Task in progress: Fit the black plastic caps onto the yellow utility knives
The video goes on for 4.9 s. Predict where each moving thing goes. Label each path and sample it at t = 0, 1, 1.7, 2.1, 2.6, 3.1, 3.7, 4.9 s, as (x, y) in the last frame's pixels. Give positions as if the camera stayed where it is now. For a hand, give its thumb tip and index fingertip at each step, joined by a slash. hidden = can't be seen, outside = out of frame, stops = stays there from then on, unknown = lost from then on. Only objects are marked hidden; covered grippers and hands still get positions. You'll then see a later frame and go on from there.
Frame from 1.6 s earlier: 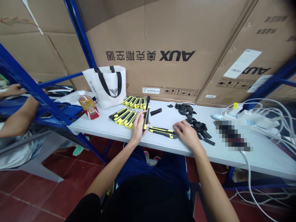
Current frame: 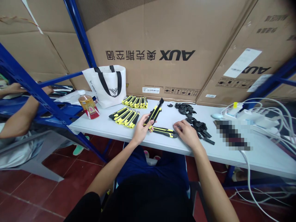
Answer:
pair of capped yellow-black utility knives: (154, 114) (147, 115) (145, 113) (146, 114) (147, 112) (146, 112) (146, 119) (147, 117)
left hand: (155, 120)/(152, 115) (148, 115)/(146, 110) (153, 120)/(142, 107) (148, 116)/(147, 113) (142, 113)/(145, 111) (139, 113)/(145, 109) (135, 112)/(144, 120) (157, 124)/(148, 114)

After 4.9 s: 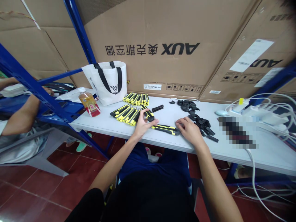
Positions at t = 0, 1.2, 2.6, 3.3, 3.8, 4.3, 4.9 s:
pair of capped yellow-black utility knives: (148, 115) (157, 113) (159, 119) (152, 109) (145, 108) (144, 113) (150, 110)
second pair of capped yellow-black utility knives: (165, 129) (165, 129) (169, 122) stops
left hand: (159, 121)/(149, 111) (168, 135)/(159, 108) (163, 125)/(163, 117) (151, 112)/(150, 118) (148, 111)/(145, 105) (136, 108)/(141, 120) (151, 113)/(149, 108)
right hand: (178, 124)/(176, 124) (162, 126)/(162, 116) (173, 125)/(170, 122) stops

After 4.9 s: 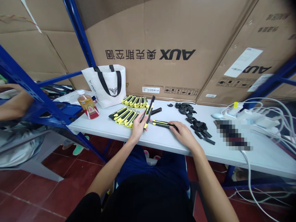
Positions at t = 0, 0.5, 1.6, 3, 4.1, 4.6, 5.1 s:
pair of capped yellow-black utility knives: (148, 113) (149, 114) (145, 113) (148, 118) (163, 130) stops
left hand: (149, 115)/(147, 110) (148, 115)/(147, 109) (152, 118)/(149, 112) (149, 115)/(149, 113) (155, 127)/(157, 124) (144, 126)/(151, 121) (145, 126)/(150, 121)
right hand: (171, 127)/(168, 124) (171, 127)/(168, 124) (170, 127)/(167, 124) (171, 127)/(167, 124) (171, 126)/(167, 124) (171, 124)/(170, 124) (181, 128)/(174, 123)

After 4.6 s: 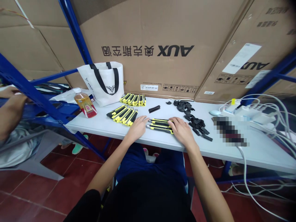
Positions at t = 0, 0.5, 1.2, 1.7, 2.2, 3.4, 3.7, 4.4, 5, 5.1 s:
pair of capped yellow-black utility knives: (160, 128) (162, 128) (161, 128) (161, 129) (160, 128) (160, 127) (161, 128) (161, 125) (157, 125) (154, 127)
second pair of capped yellow-black utility knives: (161, 121) (162, 122) (160, 122) (161, 122) (160, 122) (160, 122) (161, 121) (161, 121) (159, 122) (156, 125)
left hand: (142, 124)/(149, 119) (143, 124)/(148, 119) (143, 123)/(148, 122) (143, 122)/(148, 122) (143, 123)/(148, 122) (153, 128)/(154, 125) (156, 130)/(156, 125) (152, 125)/(155, 119) (150, 121)/(148, 123) (148, 119)/(146, 121)
right hand: (169, 122)/(168, 122) (179, 125)/(172, 120) (176, 124)/(171, 121) (176, 123)/(171, 121) (176, 124)/(171, 121) (169, 126)/(169, 126) (164, 132)/(164, 126) (167, 126)/(165, 118) (161, 129)/(161, 119) (158, 132)/(158, 123)

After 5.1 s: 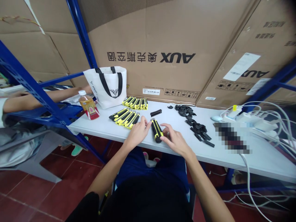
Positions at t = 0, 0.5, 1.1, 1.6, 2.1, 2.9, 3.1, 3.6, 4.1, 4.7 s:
pair of capped yellow-black utility knives: (156, 131) (150, 127) (135, 109) (112, 109) (117, 114) hidden hidden hidden hidden hidden
second pair of capped yellow-black utility knives: (158, 129) (149, 124) (134, 106) (112, 107) (116, 113) hidden hidden hidden hidden hidden
bunch of uncapped yellow-black utility knives: (133, 120) (133, 120) (133, 120) (133, 120) (133, 120) (149, 124) (150, 124) (162, 125) (162, 123) (161, 121)
left hand: (150, 123)/(148, 125) (149, 132)/(148, 130) (135, 114)/(129, 114) (114, 111)/(110, 110) (120, 112)/(118, 110) (132, 115)/(132, 111) (148, 129)/(149, 124) (140, 128)/(142, 128) (139, 130)/(142, 125) (137, 127)/(140, 120)
right hand: (160, 136)/(160, 127) (154, 139)/(153, 143) (154, 138)/(153, 141) (154, 138)/(152, 141) (139, 134)/(144, 125) (151, 132)/(151, 125) (152, 131)/(151, 125) (170, 130)/(164, 124) (166, 127)/(165, 118) (164, 124)/(159, 118)

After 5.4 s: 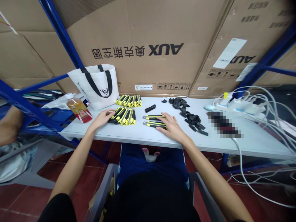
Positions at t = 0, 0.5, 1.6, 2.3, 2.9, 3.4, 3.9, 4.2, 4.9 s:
left hand: (116, 112)/(116, 111) (118, 114)/(117, 112) (123, 114)/(123, 112) (161, 128)/(161, 119) (155, 132)/(155, 125) (153, 131)/(152, 120) (154, 130)/(153, 121) (153, 130)/(153, 123) (154, 114)/(154, 112)
right hand: (157, 127)/(156, 118) (157, 127)/(155, 121) (162, 127)/(160, 122) (161, 128)/(159, 120) (159, 133)/(155, 125) (175, 123)/(167, 115) (172, 124)/(167, 119) stops

